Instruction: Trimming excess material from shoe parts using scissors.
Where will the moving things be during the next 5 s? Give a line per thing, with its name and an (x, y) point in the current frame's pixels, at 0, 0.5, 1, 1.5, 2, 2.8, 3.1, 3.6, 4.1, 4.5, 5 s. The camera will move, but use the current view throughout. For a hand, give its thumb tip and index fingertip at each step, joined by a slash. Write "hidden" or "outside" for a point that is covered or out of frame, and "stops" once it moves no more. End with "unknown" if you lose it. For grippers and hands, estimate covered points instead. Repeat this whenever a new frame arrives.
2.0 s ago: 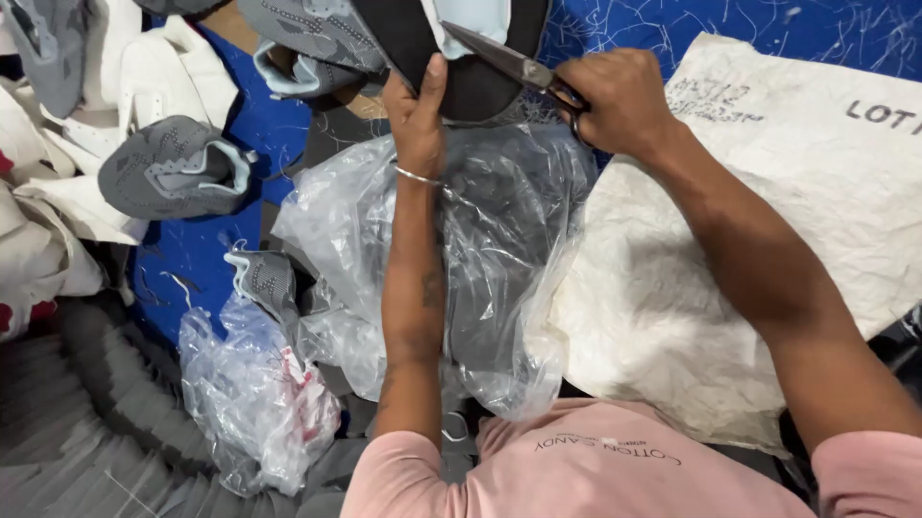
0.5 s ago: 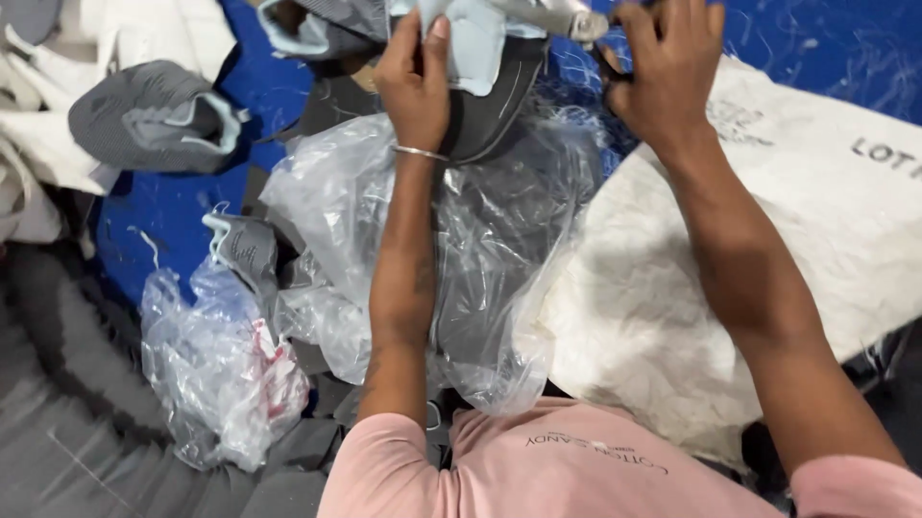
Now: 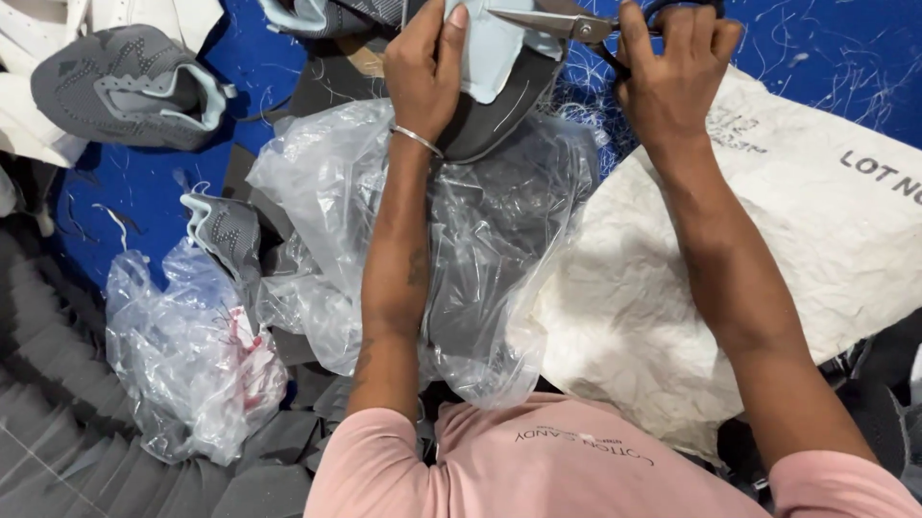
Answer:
large metal scissors with black handles: (588, 29) (583, 40) (588, 56) (594, 50) (588, 46) (672, 72) (706, 82) (708, 93) (648, 72) (597, 54) (609, 46)
grey knit shoe upper with light blue tongue: (490, 60) (513, 74) (491, 59) (510, 61) (516, 63) (525, 65) (588, 66) (618, 83) (521, 36) (506, 34) (509, 36)
left hand: (459, 11)/(452, 7) (458, 19)/(479, 7) (439, 6)/(446, 14) (458, 13)/(457, 45) (476, 21)/(484, 42) (471, 16)/(484, 38) (529, 49)/(539, 33) (540, 59)/(545, 39) (493, 40)/outside (476, 25)/outside (472, 28)/outside
right hand: (640, 43)/(633, 15) (619, 54)/(620, 16) (627, 68)/(631, 52) (620, 88)/(631, 48) (635, 69)/(630, 45) unknown

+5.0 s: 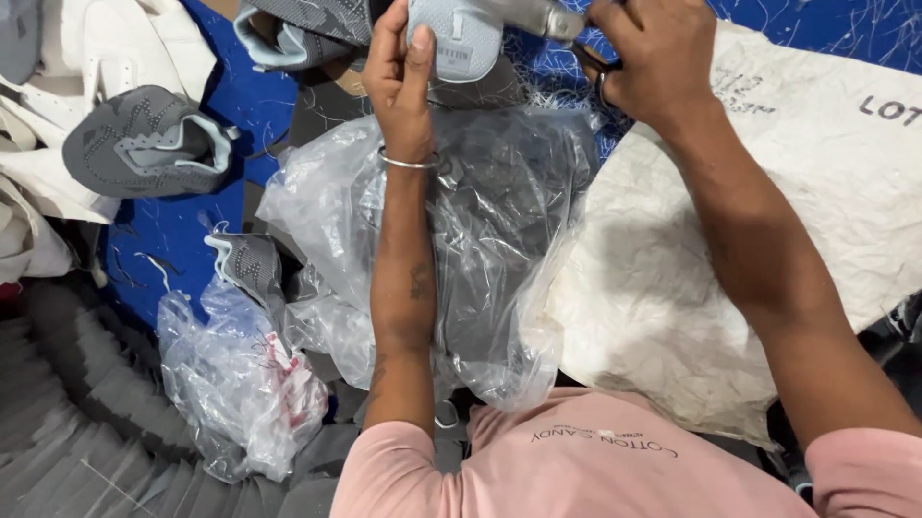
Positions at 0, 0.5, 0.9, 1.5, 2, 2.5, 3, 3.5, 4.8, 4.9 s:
large metal scissors with black handles: (563, 24) (558, 39) (567, 27) (643, 37) (644, 32) (638, 34) (643, 33) (636, 35) (538, 108) (538, 111)
grey knit shoe upper with light blue tongue: (461, 36) (466, 40) (461, 38) (549, 39) (554, 43) (544, 44) (553, 44) (553, 44) (458, 36) (458, 36)
left hand: (421, 37)/(412, 2) (429, 34)/(426, 2) (411, 38)/(407, 1) (546, 78)/(545, 30) (546, 67)/(551, 52) (533, 58)/(535, 45) (549, 62)/(549, 54) (542, 81)/(544, 49) (438, 33)/(439, 36) (433, 31)/(436, 33)
right hand: (589, 54)/(597, 21) (597, 74)/(600, 34) (595, 64)/(604, 46) (592, 52)/(604, 10) (595, 49)/outside (589, 58)/(598, 19) (596, 62)/(606, 17) (590, 62)/(601, 16) (575, 141)/(527, 156) (580, 139)/(529, 159)

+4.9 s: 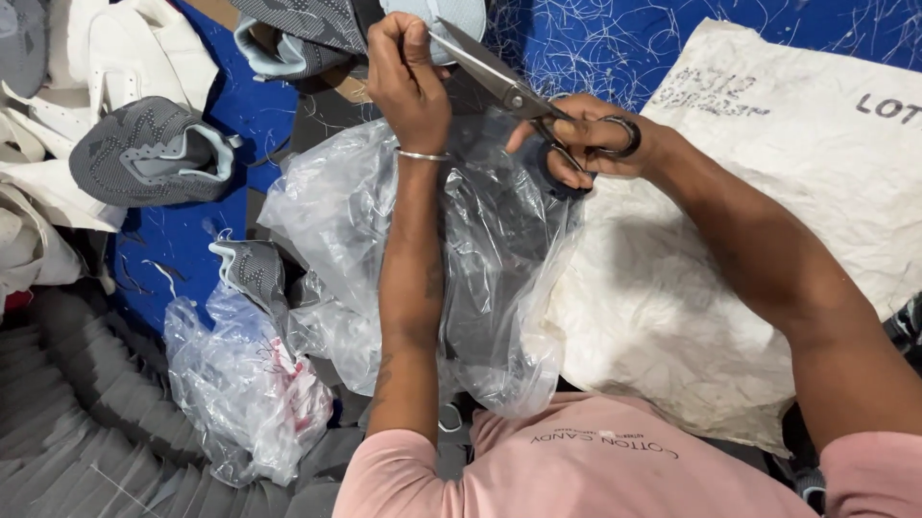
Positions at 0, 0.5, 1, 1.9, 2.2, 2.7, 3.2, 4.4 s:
large metal scissors with black handles: (521, 101) (637, 26) (644, 31) (674, 32) (673, 30) (669, 16) (648, 19) (652, 42)
grey knit shoe upper with light blue tongue: (439, 29) (479, 38) (527, 58) (553, 35) (549, 7) (512, 19) (518, 38) (537, 54)
left hand: (413, 25)/(418, 27) (423, 42)/(435, 45) (406, 42)/(371, 6) (578, 135)/(561, 66) (554, 77)/(533, 1) (459, 50)/(463, 18) (474, 43)/(480, 22) (438, 52)/(437, 53)
right hand: (563, 128)/(516, 150) (580, 38)/(610, 10) (600, 23)/(635, 24) (631, 9)/(640, 0) (621, 17)/outside (627, 1)/outside (596, 20)/outside (595, 42)/outside

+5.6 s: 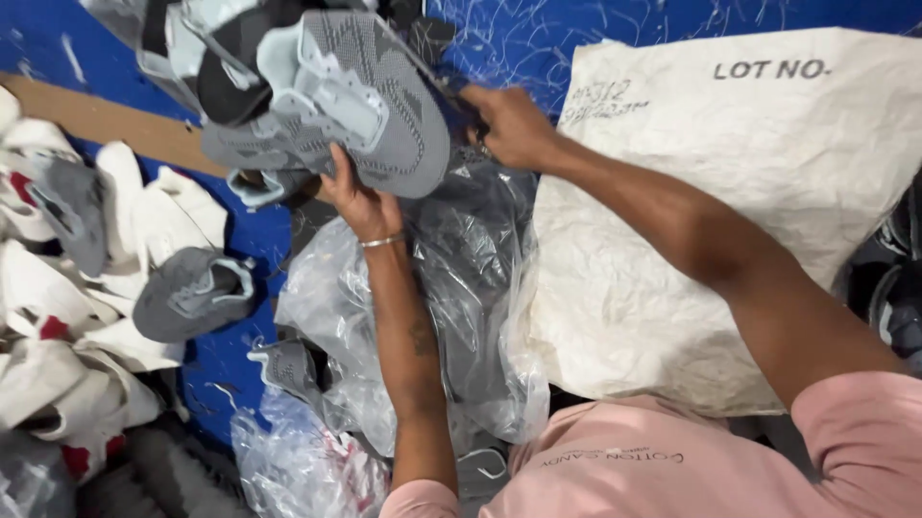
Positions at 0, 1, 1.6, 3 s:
large metal scissors with black handles: (449, 92) (445, 4) (455, 6) outside
left hand: (332, 150)/(321, 126) (798, 330)/(868, 300) (386, 211)/(368, 198) (378, 213)/(361, 202)
right hand: (472, 130)/(457, 103) (466, 57)/(472, 41) (476, 55)/(479, 40) outside

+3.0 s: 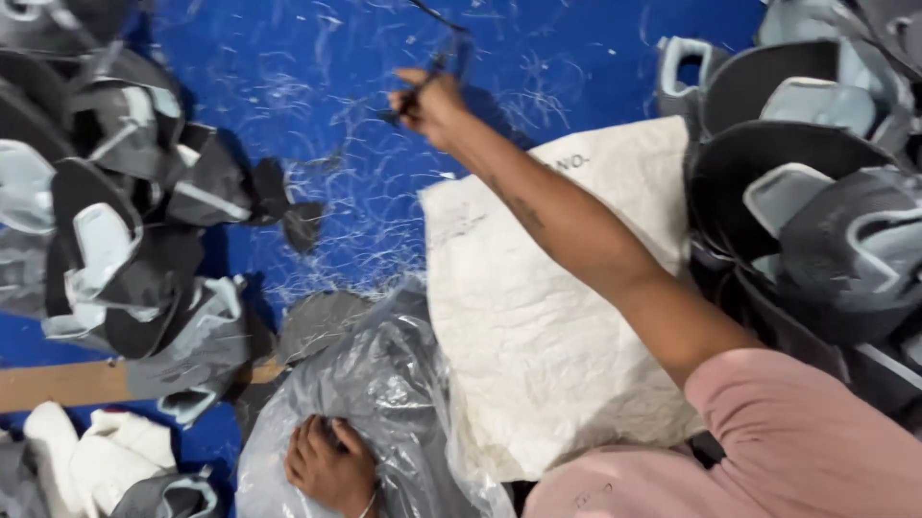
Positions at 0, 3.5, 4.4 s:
large metal scissors with black handles: (415, 95) hidden (360, 162)
left hand: (336, 422)/(320, 419) (415, 84)/(383, 61) (401, 199)/(336, 176)

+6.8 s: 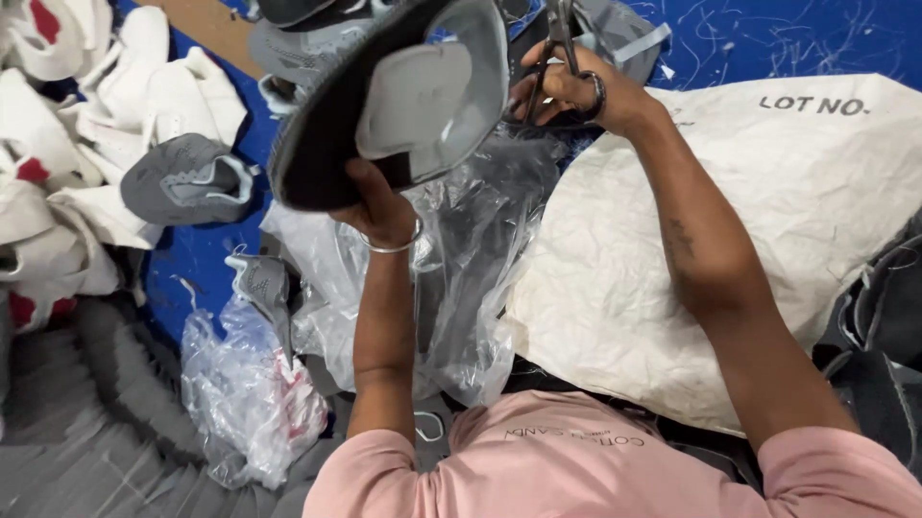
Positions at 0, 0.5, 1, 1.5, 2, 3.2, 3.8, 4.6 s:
large metal scissors with black handles: (559, 32) (617, 20) (598, 30) (519, 56) (508, 69) (524, 51) (522, 54) (550, 64)
grey knit shoe upper with light blue tongue: (396, 101) (472, 58) (449, 68) (425, 61) (439, 59) (454, 71) (443, 73) (438, 70)
left hand: (358, 142)/(344, 115) (446, 158)/(449, 134) (415, 67)/(418, 56) (396, 69)/(402, 61) (414, 68)/(417, 62) (425, 66)/(428, 54) (416, 70)/(424, 63) (396, 70)/(395, 55)
right hand: (550, 87)/(526, 59) (574, 42)/outside (562, 32)/(580, 11) (540, 85)/(531, 53) (519, 113)/(519, 58) (548, 79)/(553, 52) (542, 78)/(543, 58) (535, 70)/(545, 54)

